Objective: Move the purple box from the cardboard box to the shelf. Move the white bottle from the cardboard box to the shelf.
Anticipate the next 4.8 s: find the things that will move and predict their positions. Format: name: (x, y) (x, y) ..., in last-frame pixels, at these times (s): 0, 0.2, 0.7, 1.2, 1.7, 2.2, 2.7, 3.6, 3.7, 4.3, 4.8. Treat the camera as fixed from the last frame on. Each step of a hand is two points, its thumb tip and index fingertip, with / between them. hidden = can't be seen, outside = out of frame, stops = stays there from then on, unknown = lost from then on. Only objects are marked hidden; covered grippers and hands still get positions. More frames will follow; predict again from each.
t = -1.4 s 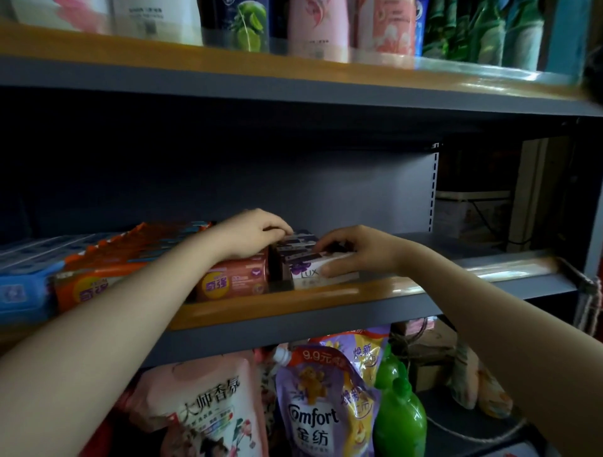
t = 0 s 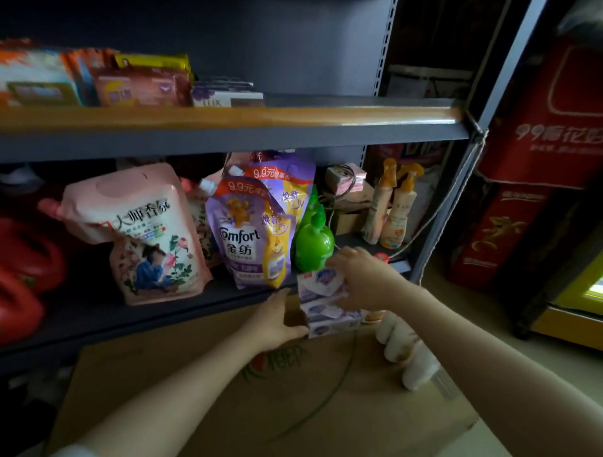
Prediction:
light purple Safeguard soap box: (321, 284) (342, 257) (358, 79) (311, 77) (310, 105) (300, 106) (293, 102) (299, 97) stops
light purple Safeguard soap box: (332, 318) (331, 311) (316, 167) (275, 18) (301, 84) (284, 87) stops
white bottle with red cap: hidden (379, 287) (379, 287) hidden hidden hidden hidden (365, 279) (366, 279) (336, 274) (279, 211)
white bottle with red cap: hidden hidden (377, 298) (377, 298) (377, 298) (377, 298) (377, 298) (377, 298) (377, 298) (376, 298) (339, 242)
left hand: (313, 325)/(294, 285) (328, 326)/(312, 283) (309, 180)/(297, 126) (268, 12)/outside (301, 85)/(279, 93) (221, 79)/(223, 84) (252, 80)/(245, 82) (375, 274)/(372, 261) (378, 276)/(377, 264) (345, 272)/(340, 255) (273, 200)/(279, 187)
right hand: (331, 299)/(324, 259) (344, 277)/(345, 229) (359, 115)/(373, 65) (312, 84)/(314, 63) (316, 81)/(315, 69) (309, 84)/(300, 84) (305, 76)/(305, 80) (431, 275)/(421, 271) (427, 269)/(416, 263) (381, 272)/(380, 257) (344, 235)/(352, 221)

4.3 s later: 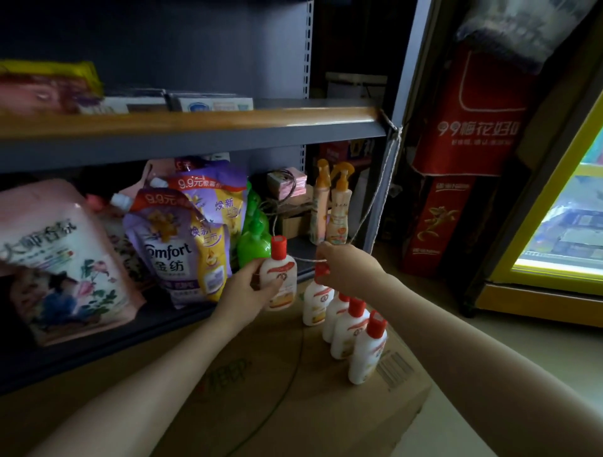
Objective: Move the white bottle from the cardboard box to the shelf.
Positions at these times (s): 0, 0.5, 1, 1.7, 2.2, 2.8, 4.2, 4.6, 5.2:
white bottle with red cap: (278, 279) (204, 225) (210, 116) (222, 115) (266, 137) (287, 144) (260, 133) stops
white bottle with red cap: (318, 298) (270, 246) (289, 50) (275, 68) (280, 19) (273, 85) hidden hidden hidden
white bottle with red cap: (349, 331) (349, 331) (349, 331) (349, 331) (349, 331) (349, 331) (349, 331) (354, 328) (305, 291)
left hand: (282, 276)/(276, 259) (171, 209)/(184, 194) outside (233, 31)/outside (272, 57)/(263, 27) (271, 100)/(260, 80) (344, 333)/(337, 316) (363, 328)/(356, 317) (314, 281)/(299, 273)
right hand: (317, 271)/(316, 257) (272, 239)/(279, 223) (293, 22)/(297, 14) (269, 60)/(271, 55) (291, 46)/(283, 49) (295, 98)/(295, 90) (375, 278)/(363, 280) (377, 294)/(358, 288) (330, 321)/(319, 300)

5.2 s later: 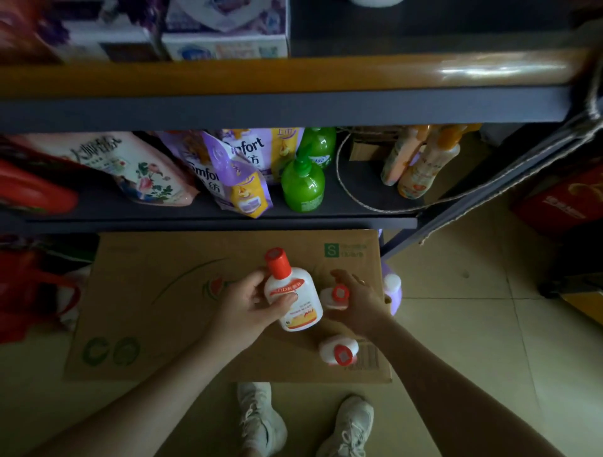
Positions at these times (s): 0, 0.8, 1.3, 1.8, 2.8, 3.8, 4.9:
white bottle with red cap: (335, 297) (526, 38) outside (410, 18) (381, 0) stops
white bottle with red cap: (292, 295) outside outside outside stops
white bottle with red cap: (339, 351) (339, 351) (339, 351) (339, 351) (344, 344) outside outside
left hand: (299, 298)/(291, 281) outside outside (356, 33)/(367, 27) (343, 347)/(335, 322) (285, 92)/outside (410, 39)/outside
right hand: (322, 305)/(330, 272) (525, 39)/outside outside outside (410, 342)/(398, 333) outside (390, 29)/outside

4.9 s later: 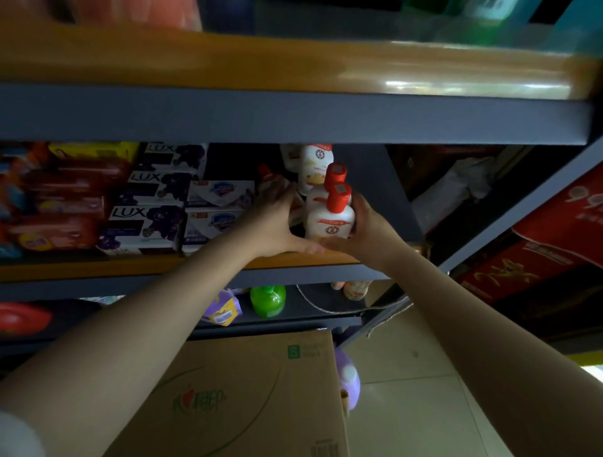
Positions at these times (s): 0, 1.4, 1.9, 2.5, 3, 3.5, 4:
white bottle with red cap: (316, 165) (340, 199) (342, 206) (342, 175) (329, 169) (305, 163) (320, 161)
white bottle with red cap: (292, 156) (292, 156) (292, 156) (292, 156) (292, 156) (292, 156) (328, 156)
white bottle with red cap: (272, 183) (272, 183) (277, 191) (299, 171) (282, 175) (273, 182) (287, 184)
white bottle with red cap: (330, 218) (310, 222) stops
left hand: (326, 251)/(302, 195) (306, 185)/(303, 172) (290, 196)/(280, 172) (307, 185)/(299, 155) (286, 193)/(280, 169) (276, 194)/(275, 160) (294, 189)/(293, 158)
right hand: (317, 240)/(333, 193) (337, 187)/(341, 173) (324, 201)/(335, 200) (340, 186)/(345, 172) (331, 187)/(332, 176) (332, 173)/(314, 156) (316, 169)/(307, 165)

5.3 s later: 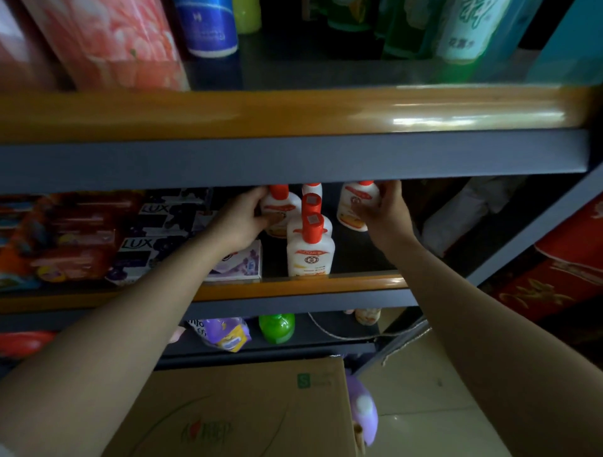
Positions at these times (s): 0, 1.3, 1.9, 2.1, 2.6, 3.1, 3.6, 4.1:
white bottle with red cap: (312, 190) (312, 190) (319, 195) (309, 188) (298, 179) stops
white bottle with red cap: (358, 204) (359, 196) (359, 196) (359, 196) (355, 202) (343, 202) (305, 190) (303, 194)
white bottle with red cap: (280, 211) (288, 201) (289, 199) (290, 196) (293, 188) stops
left hand: (279, 217)/(285, 192) (285, 212)/(289, 194) (302, 221)/(308, 192) (297, 225)/(301, 175) (309, 210)/(302, 160) (282, 216)/(278, 194) (307, 262)/(289, 211) (321, 265)/(304, 216)
right hand: (353, 205)/(373, 180) (309, 264)/(314, 226) (335, 225)/(325, 200) (324, 209)/(316, 205) (377, 200)/(381, 192) (339, 210)/(346, 196) (323, 209)/(323, 188) (332, 256)/(323, 216)

